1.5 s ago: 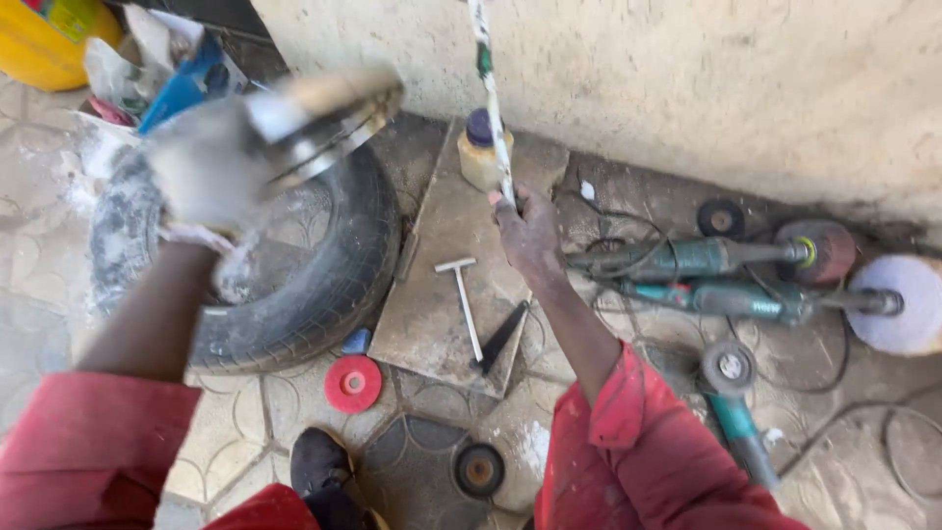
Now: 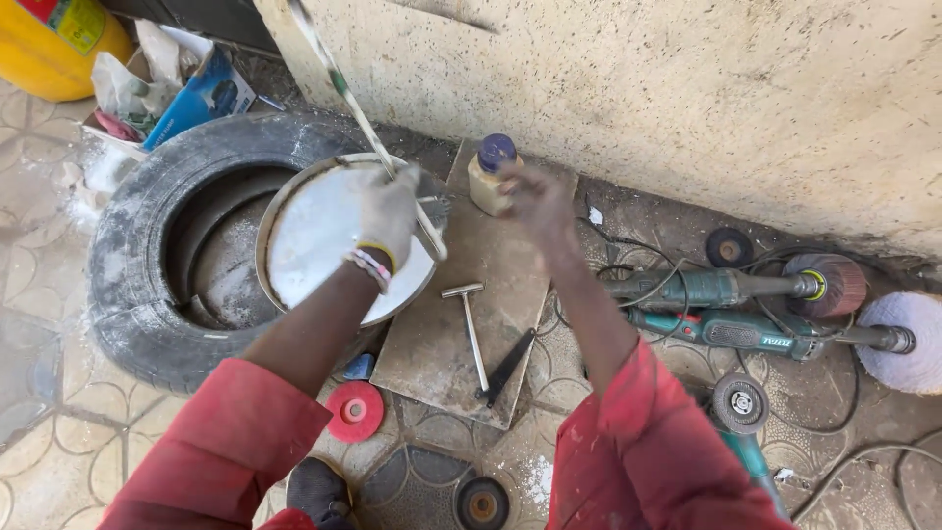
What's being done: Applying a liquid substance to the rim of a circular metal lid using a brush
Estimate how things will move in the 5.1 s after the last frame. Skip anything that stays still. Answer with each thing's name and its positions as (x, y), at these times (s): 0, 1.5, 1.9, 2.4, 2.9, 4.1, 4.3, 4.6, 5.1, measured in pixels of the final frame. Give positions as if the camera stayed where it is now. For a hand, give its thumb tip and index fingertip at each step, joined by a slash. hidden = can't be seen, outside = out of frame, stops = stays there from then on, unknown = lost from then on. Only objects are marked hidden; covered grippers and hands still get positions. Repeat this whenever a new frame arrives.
long thin brush with green tip: (350, 100) (239, 64) (250, 90) (236, 92) (316, 59) (452, 86) (451, 87) (422, 89) (390, 108)
stained whitish bottle: (493, 181) (373, 107) (366, 118) (329, 111) (413, 123) (509, 153) (506, 151) (488, 127) (471, 105)
dark blue bottle cap: (496, 150) (438, 64) (462, 79) (509, 236) (510, 247) stops
left hand: (422, 172)/(421, 178) (318, 91)/(321, 80) (293, 108)/(316, 102) (239, 112)/(293, 94) (341, 104)/(362, 96) (492, 140)/(470, 65) (510, 155)/(483, 131) (494, 152)/(461, 79) (475, 110)/(440, 58)
right hand: (504, 185)/(492, 164) (486, 59)/(490, 100) (453, 104)/(474, 44) (525, 224)/(502, 231) (434, 191)/(453, 148) (468, 185)/(513, 166) (474, 186)/(510, 167) (483, 174)/(494, 143) (462, 191)/(477, 195)

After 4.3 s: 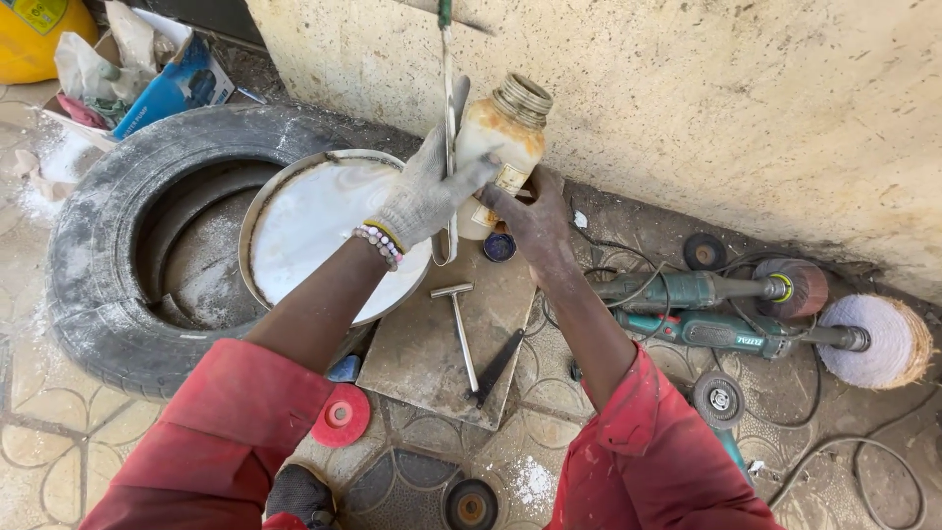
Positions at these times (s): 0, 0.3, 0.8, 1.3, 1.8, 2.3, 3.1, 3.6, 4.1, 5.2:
long thin brush with green tip: (447, 85) (419, 85) (388, 103) (404, 75) (518, 61) (733, 138) (557, 209) (442, 153) (438, 147) (557, 176)
stained whitish bottle: (497, 152) (481, 127) (465, 105) (459, 109) (433, 101) (344, 105) (343, 111) (377, 119) (381, 122) (420, 127)
left hand: (504, 155)/(477, 131) (491, 151)/(456, 78) (472, 109)/(435, 57) (439, 94)/(418, 61) (464, 151)/(393, 65) (362, 140)/(306, 67) (365, 138)/(309, 72) (391, 143)/(347, 75) (394, 150)/(356, 80) (423, 162)/(390, 94)
right hand: (469, 184)/(502, 167) (482, 171)/(488, 142) (458, 188)/(471, 193) (485, 169)/(479, 184) (553, 164)/(546, 153) (775, 262)/(761, 233) (692, 272)/(696, 245) (470, 202)/(472, 159) (462, 187)/(478, 193) (636, 216)/(638, 205)

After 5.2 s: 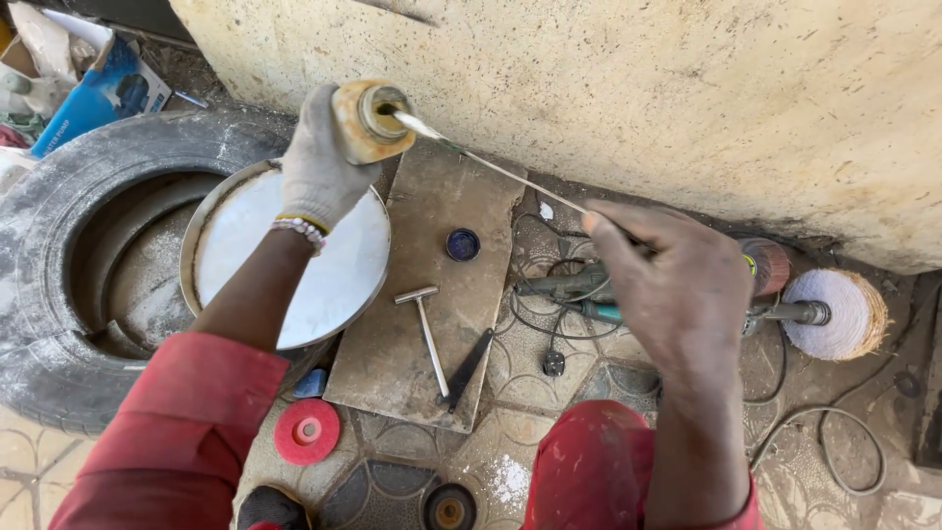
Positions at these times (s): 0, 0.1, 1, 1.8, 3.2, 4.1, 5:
round metal lid: (286, 255) (286, 255) (286, 255) (286, 255) (288, 234) (294, 234) (294, 228)
long thin brush with green tip: (508, 174) (529, 178) (573, 178) (379, 177) (380, 182) (374, 196) (376, 192)
stained whitish bottle: (371, 122) (385, 119) (446, 181) stops
left hand: (377, 160)/(333, 88) (391, 162)/(352, 89) (469, 200)/(424, 181) (198, 241)/(206, 265) (205, 196)/(208, 229) (200, 192)/(204, 224) (196, 189)/(208, 223)
right hand: (592, 213)/(595, 200) (621, 233)/(619, 220) (647, 247)/(642, 240) (462, 204)/(456, 193) (441, 207)/(438, 197) (432, 230)/(425, 221) (427, 227)/(420, 218)

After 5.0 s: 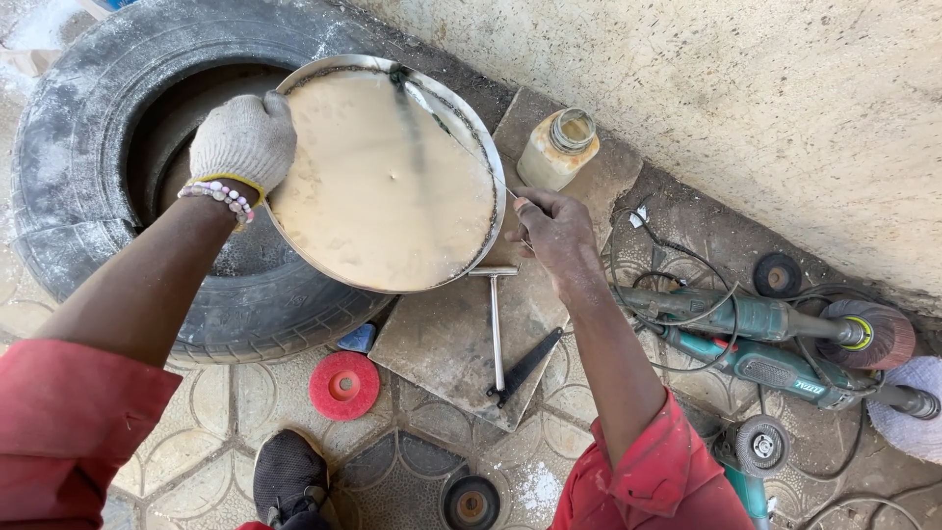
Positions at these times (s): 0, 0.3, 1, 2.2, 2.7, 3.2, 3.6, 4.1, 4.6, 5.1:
round metal lid: (389, 175) (387, 174) (385, 173) (381, 166) (382, 162) (372, 152) (373, 153) (380, 158) (388, 182) (378, 186)
long thin brush with green tip: (471, 147) (474, 139) (483, 125) (476, 135) (506, 144) (532, 190) (530, 197) (526, 244) (521, 267) (519, 269)
left hand: (269, 93)/(272, 135) (269, 94)/(272, 135) (269, 94)/(271, 137) (276, 73)/(263, 102) (278, 66)/(266, 99) (300, 45)/(297, 89) (313, 48)/(305, 91) (330, 62)/(313, 94) (359, 94)/(329, 87) (344, 98)/(319, 98)
right hand: (519, 204)/(511, 190) (523, 193)/(517, 176) (537, 190)/(533, 171) (533, 205)/(526, 178) (561, 207)/(556, 183) (576, 238)/(564, 218) (570, 242)/(567, 230) (585, 286)/(574, 289) (567, 276)/(560, 275) (565, 276)/(559, 264)

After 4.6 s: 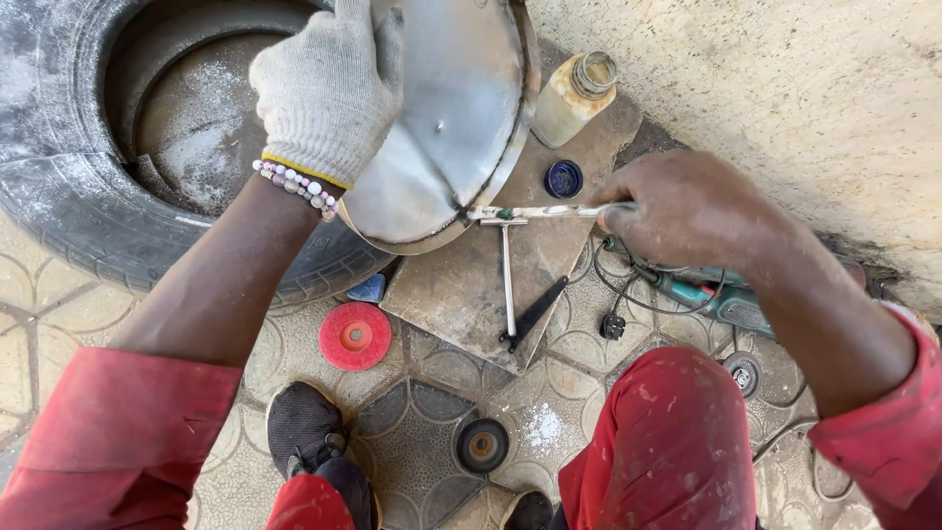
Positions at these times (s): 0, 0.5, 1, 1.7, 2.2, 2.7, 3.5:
round metal lid: (436, 115) (433, 117) (435, 117) (431, 121) (434, 120) (433, 123) (371, 133)
long thin brush with green tip: (552, 212) (552, 213) (581, 174) (605, 120) (549, 225) (535, 229) hidden
left hand: (389, 21)/(354, 11) (378, 23)/(346, 22) (367, 22)/(342, 26) (370, 25)/(338, 33) (373, 20)/(346, 38) (373, 30)/(345, 31) (238, 65)/(249, 108)
right hand: (602, 218)/(588, 220) (603, 217)/(589, 209) (641, 174)/(638, 185) (648, 147)/(659, 141) (607, 245)/(591, 240) (605, 231)/(595, 237) unknown

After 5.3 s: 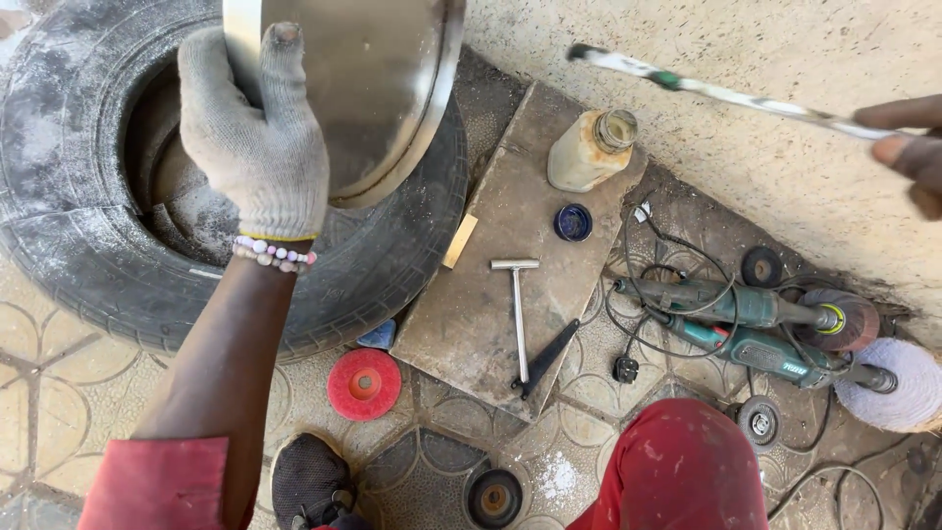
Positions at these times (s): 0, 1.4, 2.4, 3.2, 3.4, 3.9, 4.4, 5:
round metal lid: (358, 66) (390, 47) (385, 51) (375, 37) (368, 38) (376, 42) (395, 45) (414, 34)
long thin brush with green tip: (743, 99) (541, 111) (522, 178) outside (545, 4) (515, 132) (523, 117) (520, 181)
left hand: (277, 29)/(255, 81) (334, 12)/(308, 47) (323, 46)/(301, 72) (319, 52)/(306, 106) (312, 46)/(302, 102) (339, 2)/(282, 38) outside (367, 67)/(342, 58)
right hand: (860, 144)/(836, 120) (601, 129)/(595, 130) (599, 171)/(581, 172) outside (599, 91)/(607, 33) (573, 180)/(564, 165) (587, 137)/(572, 126) (599, 206)/(574, 180)

